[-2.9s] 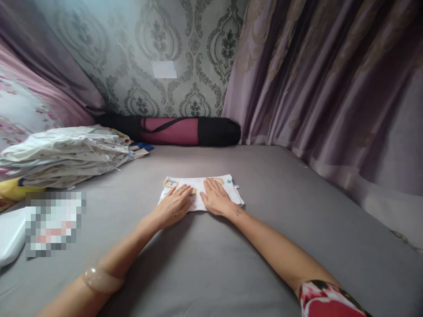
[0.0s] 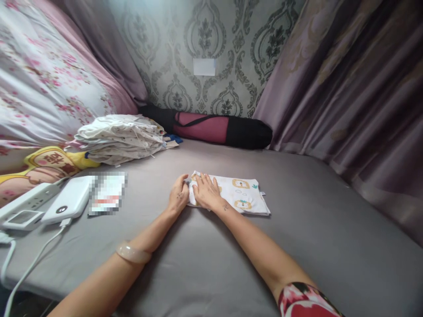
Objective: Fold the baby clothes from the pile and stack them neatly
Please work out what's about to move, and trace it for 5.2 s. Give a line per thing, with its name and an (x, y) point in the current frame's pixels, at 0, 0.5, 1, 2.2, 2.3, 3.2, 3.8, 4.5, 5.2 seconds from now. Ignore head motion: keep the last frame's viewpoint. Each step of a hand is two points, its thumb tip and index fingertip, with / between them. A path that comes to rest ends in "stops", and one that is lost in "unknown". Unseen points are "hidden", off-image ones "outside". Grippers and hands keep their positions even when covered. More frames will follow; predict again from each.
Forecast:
left hand: (185, 183)/(190, 176) (182, 179)/(185, 175) (194, 180)/(195, 173) (216, 188)/(215, 179) (214, 187)/(214, 179) (202, 186)/(200, 178) (224, 201)/(222, 188) (189, 183)/(183, 185) unknown
right hand: (195, 186)/(197, 176) (185, 185)/(190, 176) (206, 183)/(207, 173) (233, 189)/(232, 180) (235, 189)/(234, 181) (247, 191)/(246, 183) (229, 198)/(229, 185) (268, 193)/(264, 196) (255, 198)/(257, 201)

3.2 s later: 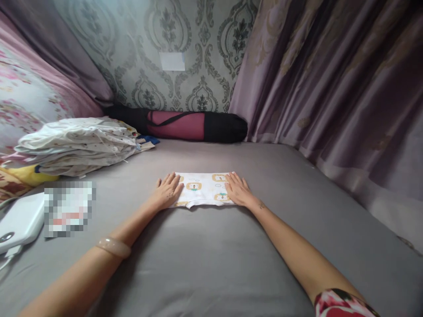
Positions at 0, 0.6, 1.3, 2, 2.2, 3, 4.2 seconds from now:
white baby garment with orange lion print: (204, 189) (204, 192) (209, 193) (217, 191) (241, 190) (334, 195) (318, 190)
left hand: (181, 185)/(180, 178) (204, 197)/(201, 184) (167, 184)/(161, 187) unknown
right hand: (226, 184)/(226, 176) (208, 193)/(208, 181) (245, 183)/(243, 186) (234, 189)/(236, 191) (235, 189)/(235, 190) (369, 197)/(362, 197) (355, 195)/(351, 193)

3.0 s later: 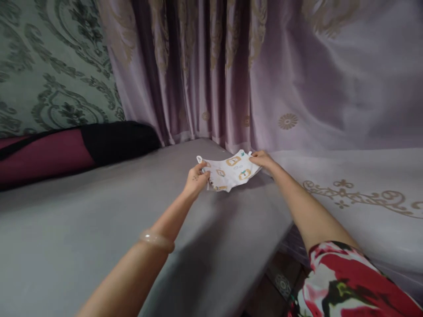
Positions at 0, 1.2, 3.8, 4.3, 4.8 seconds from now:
white baby garment with orange lion print: (229, 172) (223, 169) (212, 173) stops
right hand: (251, 161)/(249, 162) (247, 161)/(246, 160) (123, 235)/(124, 217) (120, 236)/(122, 218) (119, 236)/(120, 219)

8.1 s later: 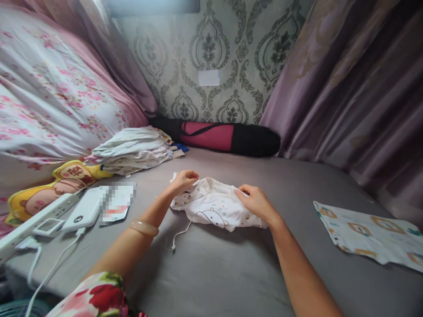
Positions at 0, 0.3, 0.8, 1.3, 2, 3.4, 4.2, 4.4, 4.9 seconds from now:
white hippo-print baby shirt with ties: (215, 205) (216, 206) (225, 214) (224, 215) (227, 211) (229, 173) (229, 166) (232, 168) (228, 168)
left hand: (199, 180)/(200, 178) (207, 185)/(209, 182) (213, 198)/(213, 197) (219, 190)/(222, 188) (217, 178)/(216, 179) (202, 145)/(200, 146) (205, 132)/(203, 133) (202, 128)/(203, 129) (182, 124)/(187, 118)
right hand: (236, 191)/(236, 196) (240, 195)/(240, 200) (253, 205)/(252, 209) (256, 216)/(252, 218) (259, 201)/(254, 204) (283, 160)/(275, 159) (277, 144)/(275, 145) (278, 137)/(275, 138) (303, 137)/(290, 131)

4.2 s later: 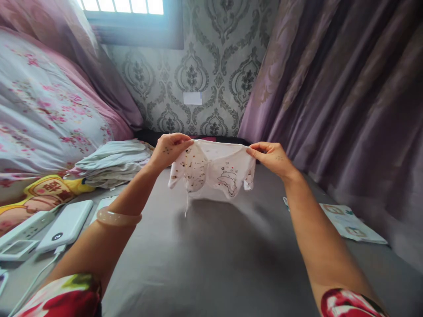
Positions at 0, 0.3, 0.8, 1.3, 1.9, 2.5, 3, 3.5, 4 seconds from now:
white hippo-print baby shirt with ties: (213, 169) (215, 171) (211, 168) (204, 259) (208, 247) (207, 218) (206, 208) (206, 206) (207, 203)
left hand: (193, 144)/(191, 144) (190, 140)/(190, 141) (177, 138)/(180, 133) (158, 169)/(161, 162) (193, 198)/(189, 204) (194, 183)/(191, 186) (195, 178)/(193, 182) (199, 176)/(197, 179) (206, 183)/(206, 180)
right hand: (245, 150)/(245, 152) (246, 145)/(245, 147) (256, 145)/(251, 141) (278, 176)/(271, 174) (232, 204)/(231, 207) (227, 189)/(228, 191) (224, 182)/(224, 183) (221, 180)/(221, 180) (251, 188)/(249, 188)

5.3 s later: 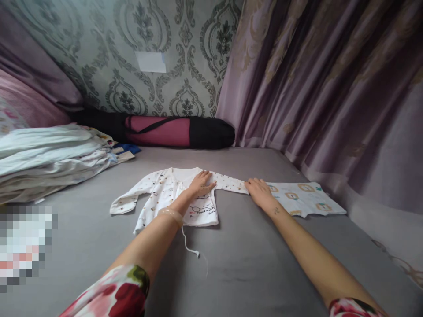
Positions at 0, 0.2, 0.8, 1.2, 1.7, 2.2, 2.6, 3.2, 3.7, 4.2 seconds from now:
left hand: (215, 184)/(212, 174) (214, 184)/(211, 174) (212, 184)/(213, 175) (211, 184)/(211, 173) (125, 189)/(122, 186) (129, 201)/(123, 200) (101, 188)/(111, 186) (112, 185)/(107, 189) (107, 181)/(107, 181) (152, 178)/(155, 172)
right hand: (250, 187)/(245, 188) (233, 183)/(229, 182) (224, 186)/(227, 179) (240, 189)/(242, 181) (191, 174)/(187, 172) (160, 176)/(159, 173) (155, 179)/(162, 170) (156, 181)/(158, 171) (154, 181)/(160, 171) (153, 184)/(159, 172)

